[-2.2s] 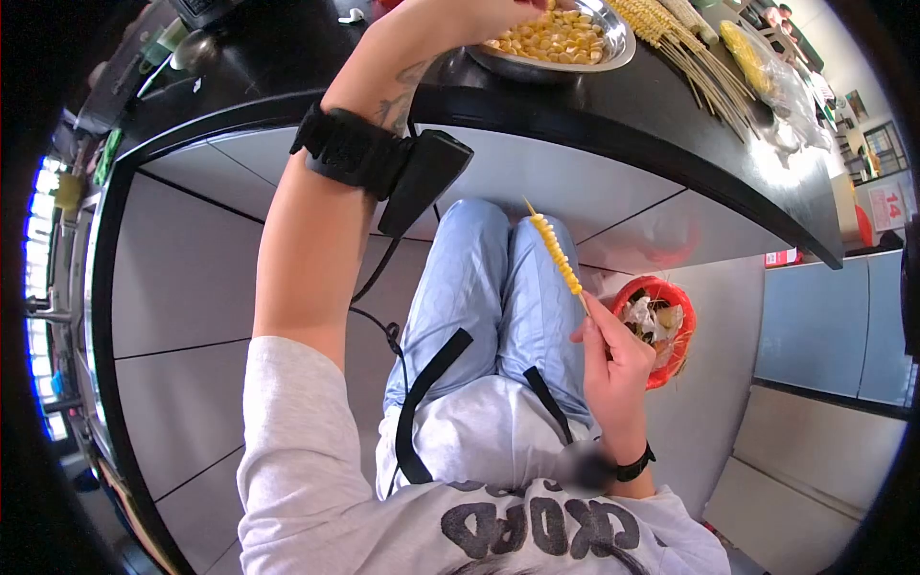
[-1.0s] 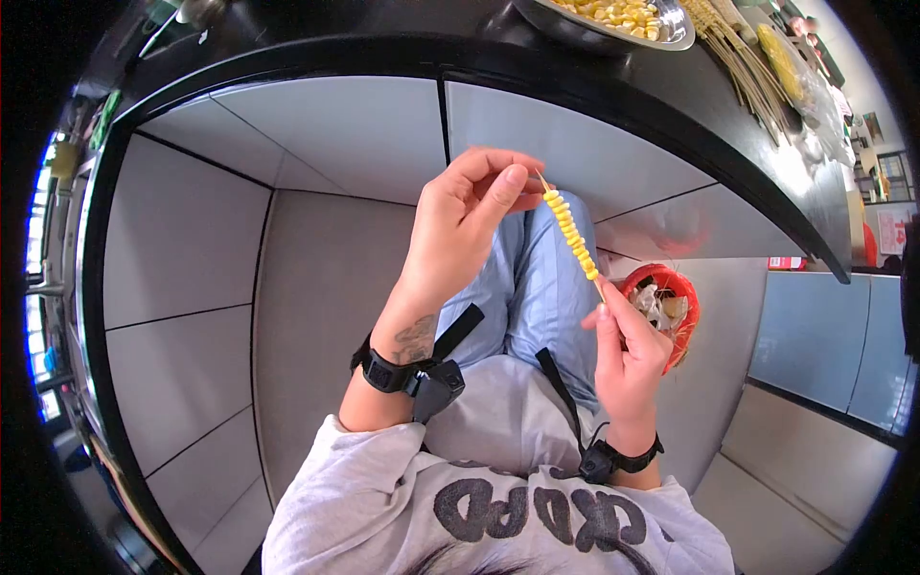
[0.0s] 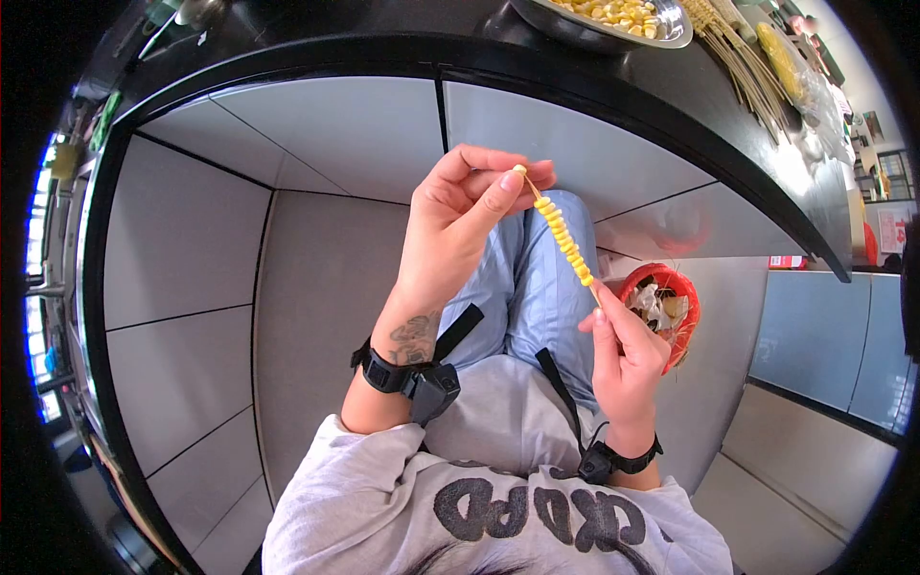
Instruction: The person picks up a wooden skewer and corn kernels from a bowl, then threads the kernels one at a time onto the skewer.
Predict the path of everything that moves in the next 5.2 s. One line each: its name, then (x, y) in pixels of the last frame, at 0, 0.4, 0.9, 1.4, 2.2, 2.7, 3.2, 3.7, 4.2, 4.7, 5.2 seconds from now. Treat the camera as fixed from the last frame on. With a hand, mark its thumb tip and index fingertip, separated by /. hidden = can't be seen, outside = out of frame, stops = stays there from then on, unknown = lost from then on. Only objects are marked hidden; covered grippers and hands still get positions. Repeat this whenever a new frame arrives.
wooden skewer with corn kernels: (563, 240) (562, 243) (557, 249) (556, 250) (577, 246) (579, 247) (595, 246) (612, 244) (576, 244) (570, 248) (577, 247)
yellow corn kernel: (519, 170) (518, 177) (531, 214) (529, 217) hidden hidden hidden hidden hidden hidden hidden
left hand: (508, 175)/(522, 161) (510, 181)/(516, 175) (503, 192)/(503, 185) (509, 202)/(508, 200) outside outside outside (609, 44)/(627, 34) (524, 205)/(531, 180) (525, 199)/(527, 179) (533, 199)/(533, 180)
right hand: (598, 314)/(598, 283) (599, 314)/(598, 282) (599, 316)/(599, 282) (598, 315)/(598, 280) (615, 317)/(615, 286) (617, 322)/(615, 291) unknown

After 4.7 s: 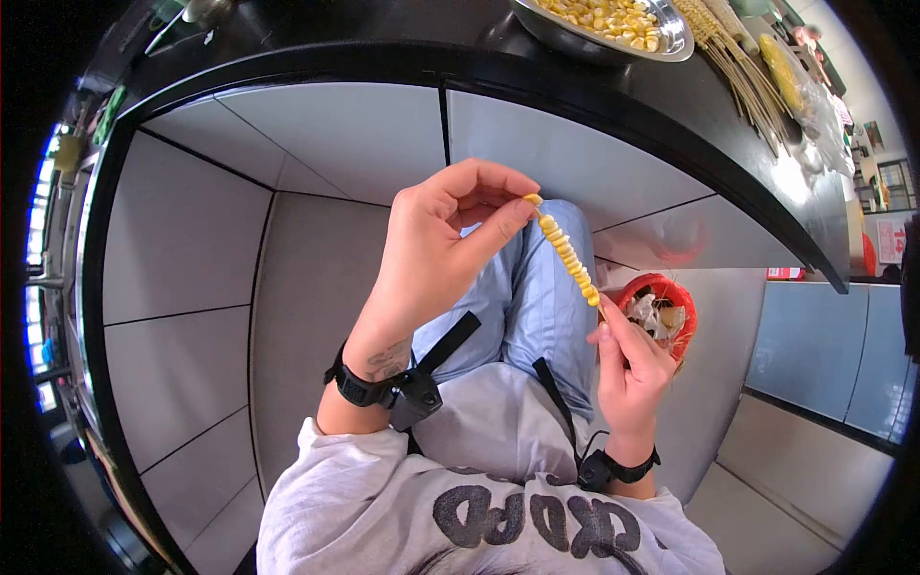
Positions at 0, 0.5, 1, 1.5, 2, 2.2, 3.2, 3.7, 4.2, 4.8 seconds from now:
wooden skewer with corn kernels: (568, 259) (575, 258) (572, 258) (570, 258) (569, 261) (569, 259) (617, 246) (606, 256) (601, 253) (617, 254)
yellow corn kernel: (532, 200) (542, 198) (539, 196) (542, 199) (545, 222) (549, 221) (601, 196) (591, 208) (585, 205) (605, 206)
left hand: (524, 210)/(527, 191) (532, 211)/(533, 192) (529, 209)/(531, 194) (521, 212)/(528, 197) (522, 231)/(538, 213) (529, 238)/(540, 219) (577, 60)/(584, 10) (577, 15)/(586, 8) (592, 17)/(606, 12) outside
right hand: (605, 325)/(605, 297) (606, 329)/(608, 297) (604, 329)/(607, 297) (601, 329)/(604, 297) (603, 330)/(604, 296) (605, 330)/(605, 297) (635, 327)/(642, 292) (629, 335)/(636, 300) (625, 333)/(630, 298) (631, 335)/(638, 301)

